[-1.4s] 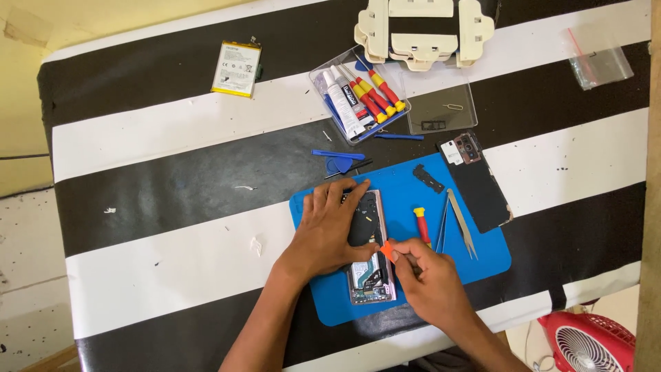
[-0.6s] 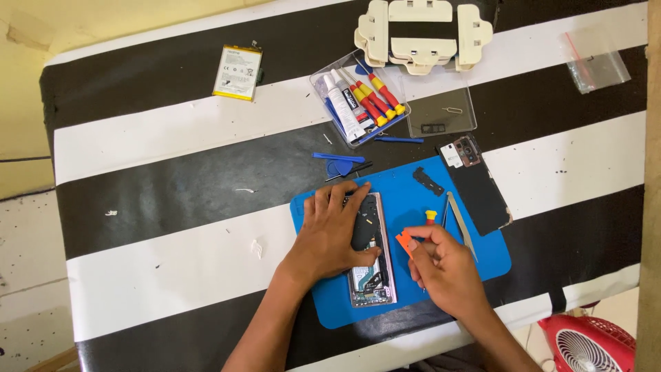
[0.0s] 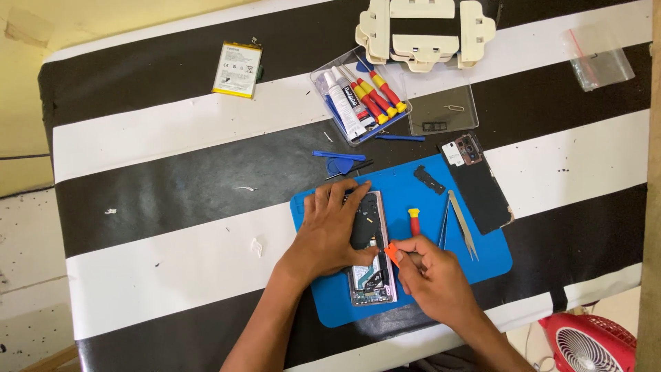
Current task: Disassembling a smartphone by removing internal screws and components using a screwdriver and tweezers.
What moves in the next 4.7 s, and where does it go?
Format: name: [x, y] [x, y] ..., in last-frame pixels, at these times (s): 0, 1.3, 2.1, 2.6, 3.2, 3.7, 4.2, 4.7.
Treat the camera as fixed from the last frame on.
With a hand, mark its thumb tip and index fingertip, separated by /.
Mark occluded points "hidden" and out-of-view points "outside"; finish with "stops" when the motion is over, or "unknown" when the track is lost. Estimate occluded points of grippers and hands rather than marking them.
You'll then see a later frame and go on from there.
orange plastic scraper blade: [393, 253] [388, 253] [389, 256] [389, 252] [388, 257] [409, 235] [382, 235] [382, 239]
right hand: [399, 258]/[390, 250] [389, 264]/[391, 254] [395, 255]/[392, 257] [392, 258]/[393, 251] [390, 255]/[386, 256] [411, 236]/[406, 236] [390, 238]/[373, 217] [387, 240]/[371, 227]

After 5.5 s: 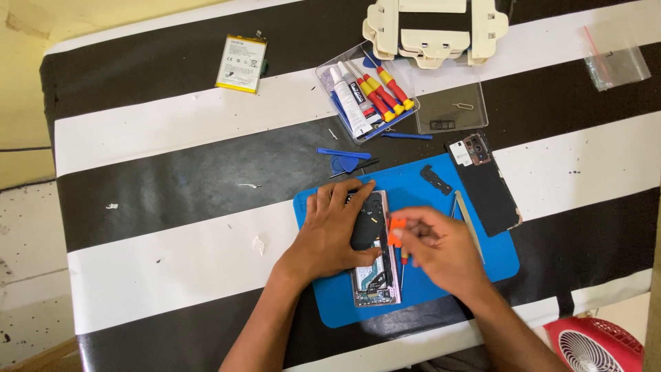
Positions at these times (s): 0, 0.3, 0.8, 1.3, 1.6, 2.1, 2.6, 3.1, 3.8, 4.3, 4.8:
orange plastic scraper blade: [396, 230] [418, 171] [380, 113] stops
pointed metal tweezers: [453, 207] [453, 207] [453, 207] [453, 207] [435, 228] [411, 241] [400, 248] [400, 248] [400, 260] stops
left hand: [377, 257]/[370, 186] [377, 254]/[371, 187] [378, 251]/[373, 186] [377, 247]/[372, 185] [381, 243]/[374, 184] [380, 243]/[374, 185] [382, 242]/[375, 183] stops
right hand: [400, 237]/[395, 216] [427, 171]/[427, 157] [415, 162]/[411, 158] [403, 242]/[402, 207] [453, 244]/[432, 224] [427, 254]/[408, 240] [415, 250]/[408, 243] [419, 249]/[408, 245] [405, 281]/[404, 265] stops

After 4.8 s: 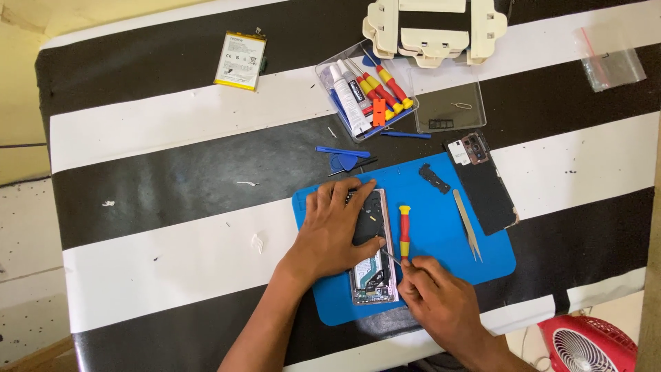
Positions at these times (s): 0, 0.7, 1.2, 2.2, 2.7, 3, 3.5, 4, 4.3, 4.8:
pointed metal tweezers: [398, 261] [400, 259] [402, 260] [403, 252] [401, 248] [406, 240] [395, 270] [420, 240] [411, 237] [404, 230]
small black strip component: hidden hidden hidden hidden hidden hidden [392, 271] [413, 245] [404, 245] [405, 240]
right hand: [399, 281]/[403, 266] [403, 280]/[404, 259] [401, 277]/[405, 260] [405, 268]/[404, 249] [409, 262]/[402, 246] [410, 250]/[408, 239] [380, 290]/[383, 259] [412, 249]/[407, 244] [399, 247]/[404, 245] [398, 247]/[403, 250]

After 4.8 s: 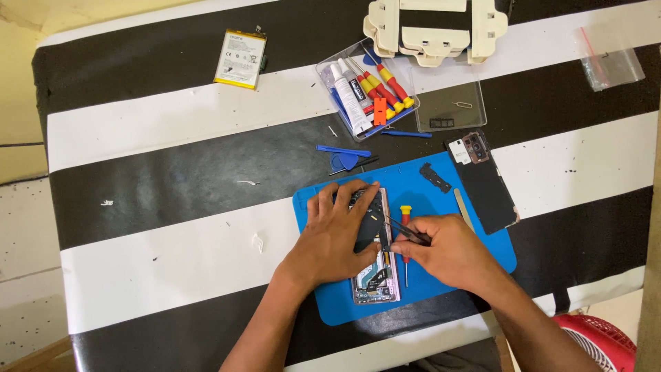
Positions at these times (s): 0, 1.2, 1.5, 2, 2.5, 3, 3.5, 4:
pointed metal tweezers: [406, 230] [400, 236] [405, 240] [412, 234] [446, 222] [437, 220] [422, 191] [417, 195]
small black strip component: [405, 240] [406, 245] [408, 246] hidden hidden hidden [424, 231] hidden
right hand: [398, 247]/[403, 251] [397, 248]/[406, 258] [395, 246]/[408, 258] [396, 250]/[398, 255] [431, 230]/[433, 231] [430, 222]/[436, 217] [427, 196]/[429, 189] [422, 210]/[423, 200]

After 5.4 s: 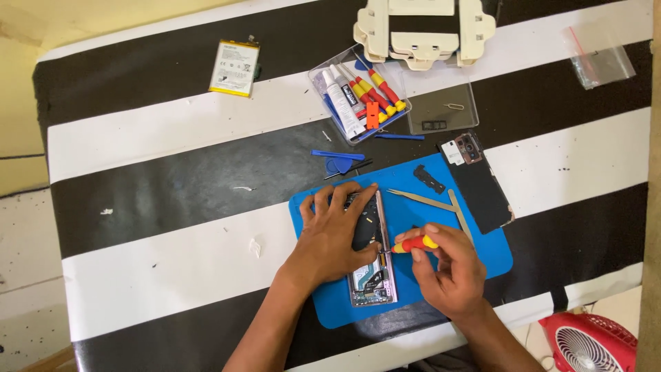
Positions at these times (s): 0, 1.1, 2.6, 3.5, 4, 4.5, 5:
red and yellow screwdriver: [410, 245] [411, 245] [408, 246] [389, 255] [387, 244] [392, 242] [393, 240]
right hand: [417, 253]/[427, 230] [419, 252]/[430, 229] [415, 252]/[427, 229] [392, 264]/[381, 257] [388, 250]/[386, 227] [397, 259]/[398, 224] [388, 248]/[394, 226]

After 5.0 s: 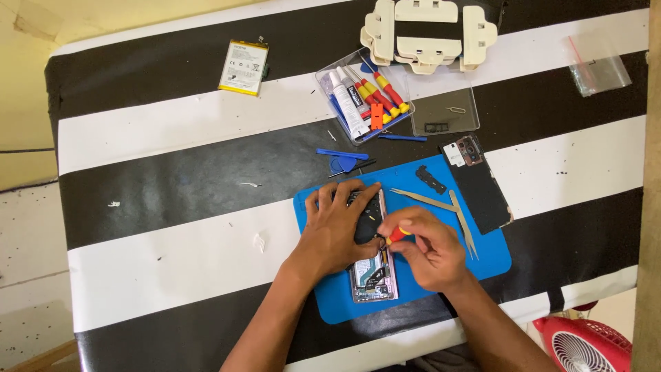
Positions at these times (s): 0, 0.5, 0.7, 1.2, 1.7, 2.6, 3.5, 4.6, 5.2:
red and yellow screwdriver: [397, 235] [401, 236] [397, 234] [398, 226] [422, 227] [397, 248] stops
pointed metal tweezers: [423, 199] [423, 199] [423, 199] [423, 199] [423, 199] [412, 193] [398, 243] [415, 231] [401, 248]
right hand: [390, 244]/[397, 221] [399, 245]/[405, 222] [391, 242]/[397, 221] [390, 248]/[407, 201] [432, 213]/[434, 184] [414, 209]/[410, 192] [408, 253]/[399, 244] [422, 249]/[415, 231] [410, 273]/[406, 251]

